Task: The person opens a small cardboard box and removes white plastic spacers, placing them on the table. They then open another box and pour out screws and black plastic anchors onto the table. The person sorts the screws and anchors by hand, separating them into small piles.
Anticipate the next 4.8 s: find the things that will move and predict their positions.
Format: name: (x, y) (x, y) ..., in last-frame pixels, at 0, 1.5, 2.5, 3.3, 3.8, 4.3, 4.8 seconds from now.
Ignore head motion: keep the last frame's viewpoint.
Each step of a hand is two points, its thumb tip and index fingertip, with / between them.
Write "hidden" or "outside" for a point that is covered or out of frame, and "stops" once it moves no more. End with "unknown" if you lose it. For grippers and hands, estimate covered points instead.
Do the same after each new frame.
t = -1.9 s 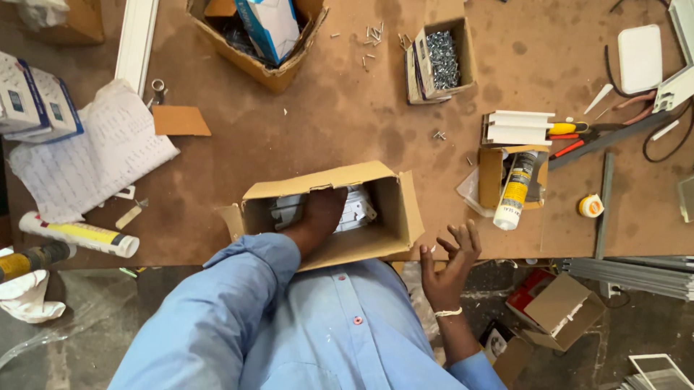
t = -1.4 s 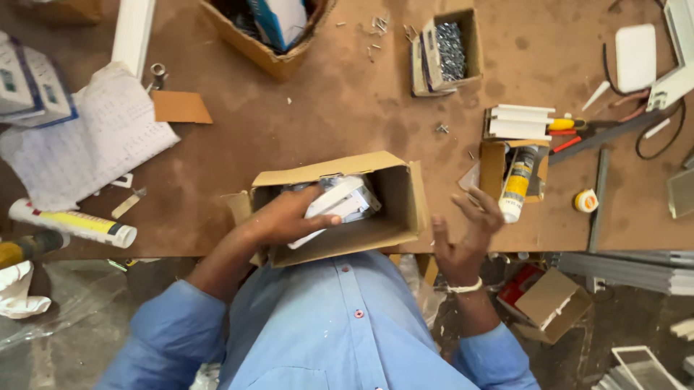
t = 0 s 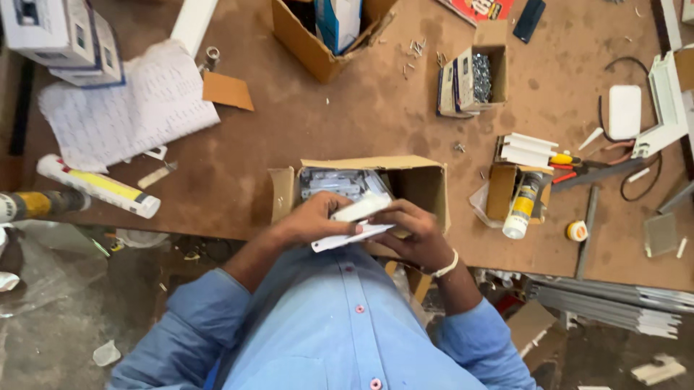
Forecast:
flat white hardware strip: (351, 236) (367, 195) (361, 190) (368, 192) (376, 187) (374, 187) (372, 183)
white hardware piece in clear wrap: (361, 207) (323, 168) (320, 173) (336, 178) (345, 186) stops
left hand: (360, 232)/(364, 225) (337, 184)/(336, 186) (333, 192)/(331, 172) (345, 189)/(340, 179) (354, 199)/(344, 177) (348, 192)/(342, 178) (344, 189)/(341, 172)
right hand: (369, 239)/(371, 218) (399, 201)/(383, 194) (384, 182)/(377, 187) (388, 185)/(375, 185) (402, 174)/(379, 180) (395, 178)/(378, 183) (391, 176)/(377, 177)

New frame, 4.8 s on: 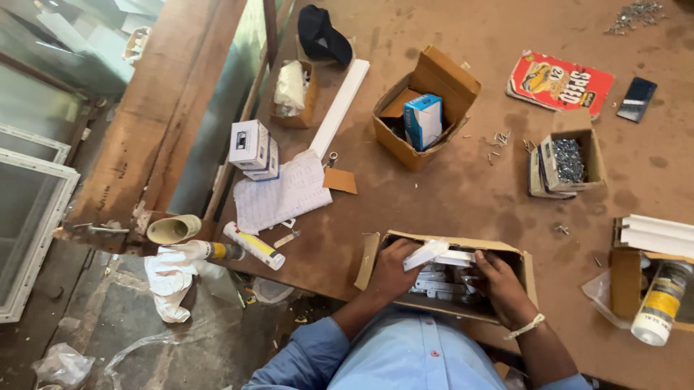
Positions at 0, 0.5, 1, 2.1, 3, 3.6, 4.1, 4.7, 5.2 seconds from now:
white hardware piece in clear wrap: (425, 255) (428, 258) (444, 274) (449, 264) (465, 268) (457, 265) (452, 267) (442, 277) (437, 274)
left hand: (426, 260)/(424, 245) (434, 275)/(424, 252) (434, 275)/(432, 260) (436, 271)/(431, 254) (427, 266)/(442, 253) (425, 267)/(435, 255) (419, 268)/(434, 254) (433, 276)/(439, 265) (419, 274)/(429, 266)
right hand: (477, 253)/(465, 255) (463, 262)/(451, 256) (453, 292)/(450, 275) (470, 275)/(487, 278) (490, 281)/(523, 279) (486, 277)/(497, 273) (481, 274)/(476, 265) (454, 300)/(467, 264) (457, 279)/(462, 273)

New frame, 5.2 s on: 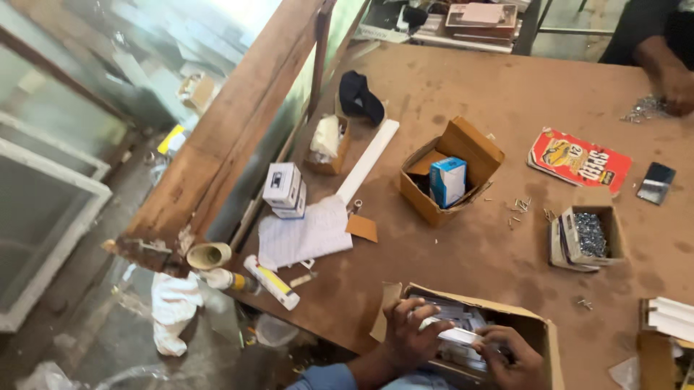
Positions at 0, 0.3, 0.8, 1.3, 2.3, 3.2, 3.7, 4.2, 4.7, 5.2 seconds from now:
large open cardboard box of white hardware: (473, 336) (473, 336) (473, 336) (473, 336) (465, 335) (417, 45) (406, 49) (395, 54) (383, 59) (383, 59)
white hardware piece in clear wrap: (455, 335) (437, 342) (447, 336) hidden hidden hidden hidden hidden hidden hidden
left hand: (437, 332)/(448, 324) (425, 337)/(431, 325) (420, 321)/(423, 311) (414, 314)/(396, 279) (398, 330)/(395, 337) (378, 80)/(376, 82) unknown
right hand: (476, 343)/(481, 337) (458, 363)/(459, 339) (466, 354)/(472, 332) (482, 348)/(480, 332) (489, 347)/(486, 322) (467, 301)/(489, 285) (472, 336)/(497, 318) (468, 326)/(493, 305) (475, 315)/(491, 296) (505, 378)/(508, 372)

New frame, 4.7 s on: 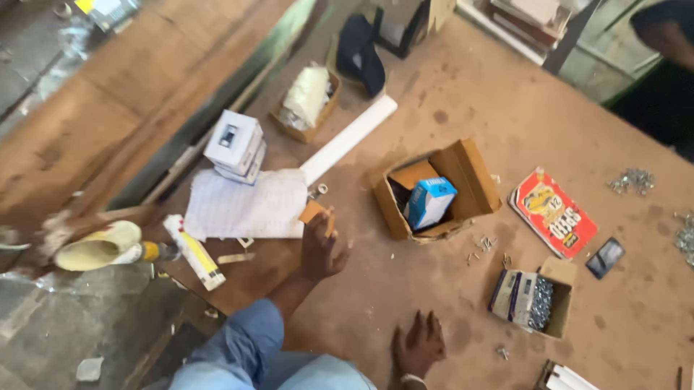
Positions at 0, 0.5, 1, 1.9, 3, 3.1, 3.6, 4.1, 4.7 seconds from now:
left hand: (346, 237)/(327, 223) (329, 258)/(278, 257) (318, 338)/(334, 335) outside outside/(162, 366) (180, 389)/(170, 360) outside outside (266, 180)/(213, 158)
right hand: (402, 327)/(422, 313) outside/(413, 388) outside outside outside outside outside/(456, 383) (543, 305)/(528, 294) (496, 351)/(494, 336)

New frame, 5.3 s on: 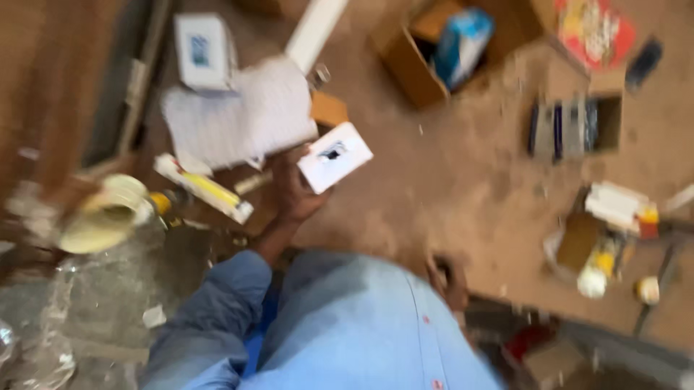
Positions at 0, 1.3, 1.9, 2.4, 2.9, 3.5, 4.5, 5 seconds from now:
small white box with black picture: (334, 157) (397, 222) (351, 59) stops
small white box with blue logo: (204, 51) (208, 47) (298, 86) (399, 238) (400, 236) (397, 232) (400, 234) (392, 228)
left hand: (331, 180)/(308, 151) (249, 76)/(182, 43) (315, 127)/(259, 90) (387, 261)/(395, 213) (386, 251)/(387, 208) (369, 230)/(368, 212) (402, 227)/(399, 223) (305, 216)/(293, 192)
right hand: (432, 265)/(443, 254) (402, 242)/(420, 208) (392, 161)/(407, 136) (403, 257)/(410, 217) (425, 217)/(430, 198) (423, 258)/(425, 249) (423, 260)/(423, 253) (393, 232)/(395, 229)

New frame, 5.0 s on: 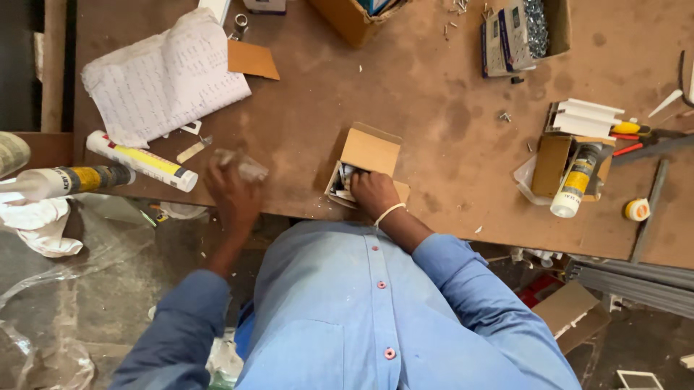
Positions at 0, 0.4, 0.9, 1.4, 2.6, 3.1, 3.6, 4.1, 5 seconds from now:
bunch of white plastic spacers: (369, 183) (372, 177) (374, 170) (359, 158) (317, 188) (309, 199) (289, 194) (328, 190) (311, 203)
few white plastic spacers: hidden hidden hidden hidden hidden hidden (364, 183) (352, 189) (319, 206)
left hand: (260, 180)/(240, 155) (344, 212)/(346, 200) (366, 184)/(356, 157) (364, 154)/(369, 152) (312, 179)/(328, 170) (305, 182)/(323, 185) (288, 180)/(304, 184) (319, 159)/(358, 164) (309, 183)/(332, 185)
right hand: (361, 188)/(363, 185) (361, 190)/(361, 182) (374, 176)/(372, 165) (359, 176)/(357, 167) (344, 187)/(347, 180) (340, 179)/(346, 175) (362, 174)/(362, 178) (345, 186)/(345, 163) (353, 184)/(352, 177)

